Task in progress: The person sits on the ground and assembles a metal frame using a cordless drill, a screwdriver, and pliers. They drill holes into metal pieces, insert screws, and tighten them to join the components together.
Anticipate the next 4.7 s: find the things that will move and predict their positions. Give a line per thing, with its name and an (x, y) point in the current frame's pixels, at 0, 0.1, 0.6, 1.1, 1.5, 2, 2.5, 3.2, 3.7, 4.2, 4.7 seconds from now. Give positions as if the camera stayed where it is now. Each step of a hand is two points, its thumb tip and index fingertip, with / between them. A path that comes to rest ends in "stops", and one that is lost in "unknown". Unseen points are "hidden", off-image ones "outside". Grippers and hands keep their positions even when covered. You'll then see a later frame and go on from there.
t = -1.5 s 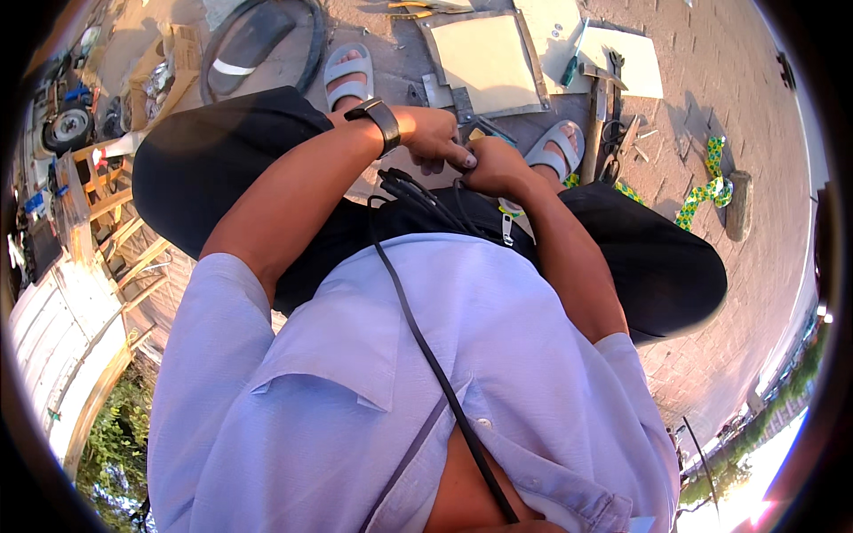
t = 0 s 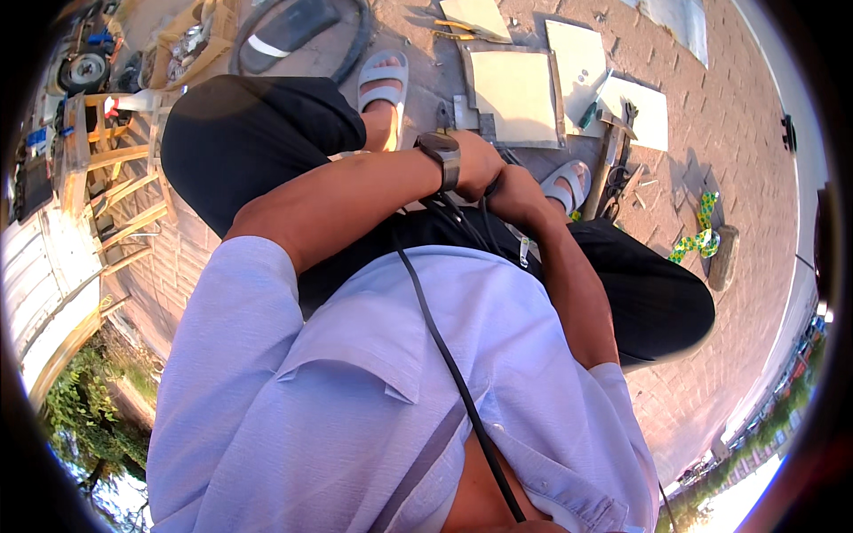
teal cordless drill: (508, 168) (513, 170) (502, 186) (503, 192) (510, 188) (513, 180) (526, 184) (534, 170) (497, 111) (530, 122) (514, 139)
left hand: (474, 186)/(470, 178) (469, 199)/(463, 186) (493, 189)/(468, 183) (462, 133)/(449, 137) (397, 35)/(394, 41) (403, 30)/(393, 29) (502, 83)/(491, 79) (545, 77)/(542, 86) (447, 28)/(458, 44) (476, 42)/(488, 56) (462, 62)/(470, 76)
right hand: (479, 200)/(489, 190) (479, 200)/(492, 190) (485, 202)/(494, 193) (489, 203)/(496, 195) (491, 193)/(500, 184) (494, 182)/(501, 179) (500, 182)/(519, 174) (552, 145)/(550, 137) (477, 159)/(500, 121) (502, 155)/(519, 123) (489, 184)/(503, 147)

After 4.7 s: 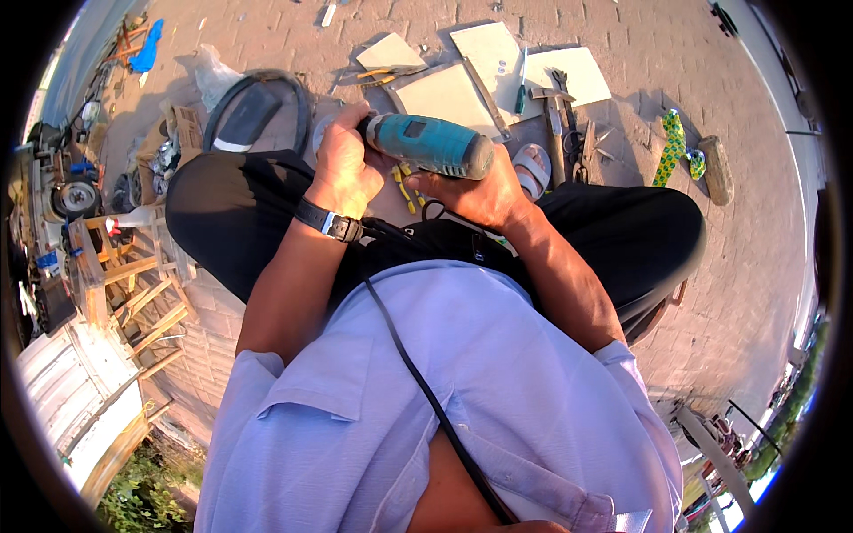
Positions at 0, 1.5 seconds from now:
teal cordless drill: (426, 144) (442, 159)
left hand: (364, 102)/(374, 110) (383, 128)/(394, 144)
right hand: (413, 188)/(418, 154) (425, 178)/(435, 159)

